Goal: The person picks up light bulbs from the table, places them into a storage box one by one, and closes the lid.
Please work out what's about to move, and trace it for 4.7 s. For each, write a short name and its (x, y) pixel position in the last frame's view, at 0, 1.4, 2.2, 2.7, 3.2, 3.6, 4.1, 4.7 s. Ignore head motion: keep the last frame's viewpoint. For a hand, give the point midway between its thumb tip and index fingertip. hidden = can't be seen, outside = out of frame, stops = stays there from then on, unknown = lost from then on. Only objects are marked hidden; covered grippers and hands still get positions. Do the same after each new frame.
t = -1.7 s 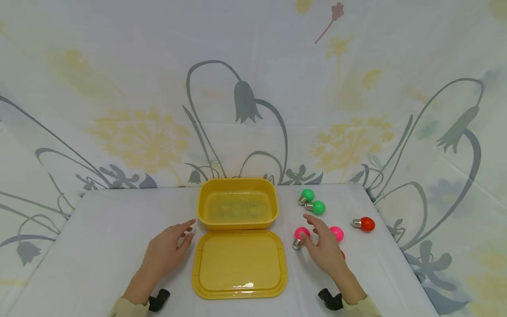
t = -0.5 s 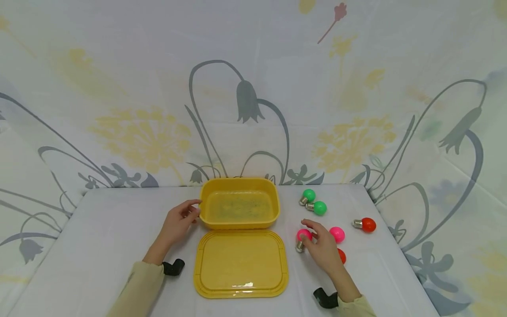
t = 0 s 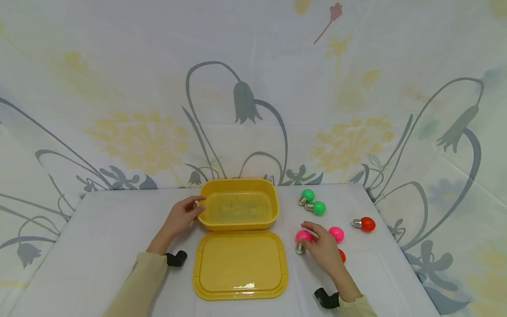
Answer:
pink light bulb: (303, 240) (299, 241) (301, 239) (298, 234) (293, 225) (289, 220) (282, 214) (272, 208)
right hand: (303, 231) (300, 235) (301, 235) (299, 229) (294, 221) (290, 215) (283, 209) (273, 203)

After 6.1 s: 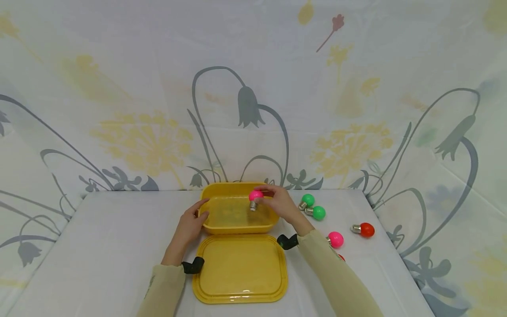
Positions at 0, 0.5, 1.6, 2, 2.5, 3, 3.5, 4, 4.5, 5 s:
pink light bulb: (255, 199) (250, 195) (246, 192) (242, 192) (238, 193) (234, 193) (233, 197) (232, 200) stops
right hand: (256, 195) (250, 192) (245, 190) (243, 190) (239, 189) (234, 189) (234, 193) (233, 195) stops

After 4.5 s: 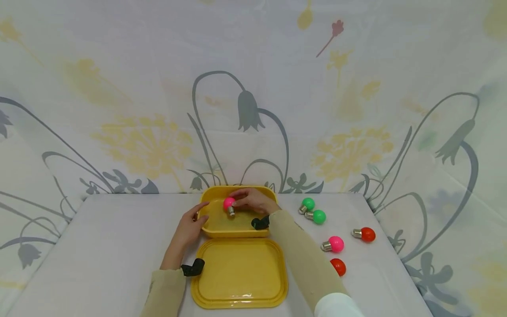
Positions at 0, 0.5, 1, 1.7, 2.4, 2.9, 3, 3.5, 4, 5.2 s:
right hand: (233, 201) (233, 201) (233, 202) (235, 196) (237, 190) (244, 187) (246, 187) (251, 188) (257, 190) (298, 209)

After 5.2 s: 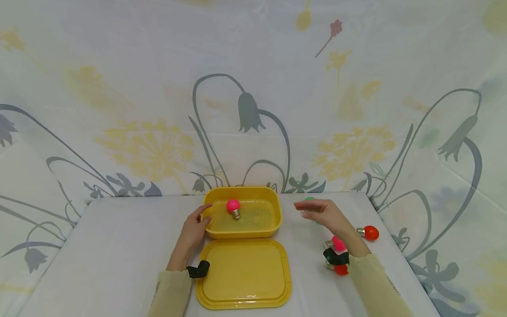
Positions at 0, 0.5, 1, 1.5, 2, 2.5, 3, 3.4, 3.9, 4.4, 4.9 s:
red light bulb: (339, 268) (339, 268) (339, 268) (339, 268) (339, 268) (338, 265) (338, 265) (337, 265) (330, 264) (319, 263) (308, 260)
right hand: (300, 209) (319, 222) (334, 235) (343, 249) (340, 257) (339, 260) (339, 260) (338, 260) (332, 258) (320, 258) (310, 256)

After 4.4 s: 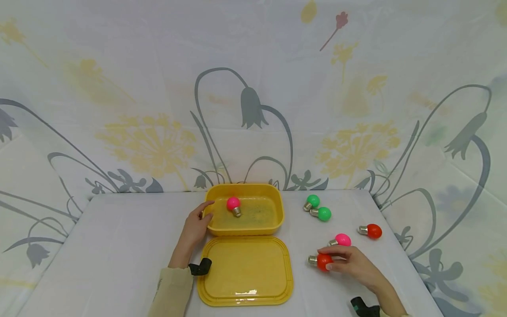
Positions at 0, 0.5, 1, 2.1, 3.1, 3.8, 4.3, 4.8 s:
red light bulb: (322, 262) (311, 258) (298, 255) (286, 238) (285, 221) (282, 211) (278, 207) (275, 204)
right hand: (323, 256) (313, 254) (300, 251) (290, 235) (289, 218) (285, 208) (282, 204) (279, 201)

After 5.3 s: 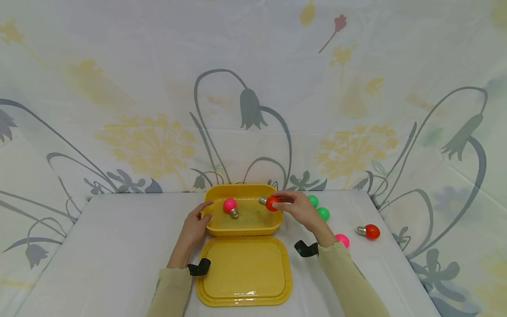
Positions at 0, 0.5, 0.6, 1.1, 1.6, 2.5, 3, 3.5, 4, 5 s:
red light bulb: (270, 203) (266, 201) (265, 201) (261, 199) (259, 198) (250, 197) (248, 200) stops
right hand: (275, 201) (270, 198) (269, 197) (265, 196) (262, 194) (253, 194) (251, 196) (250, 196) (251, 201) (251, 201)

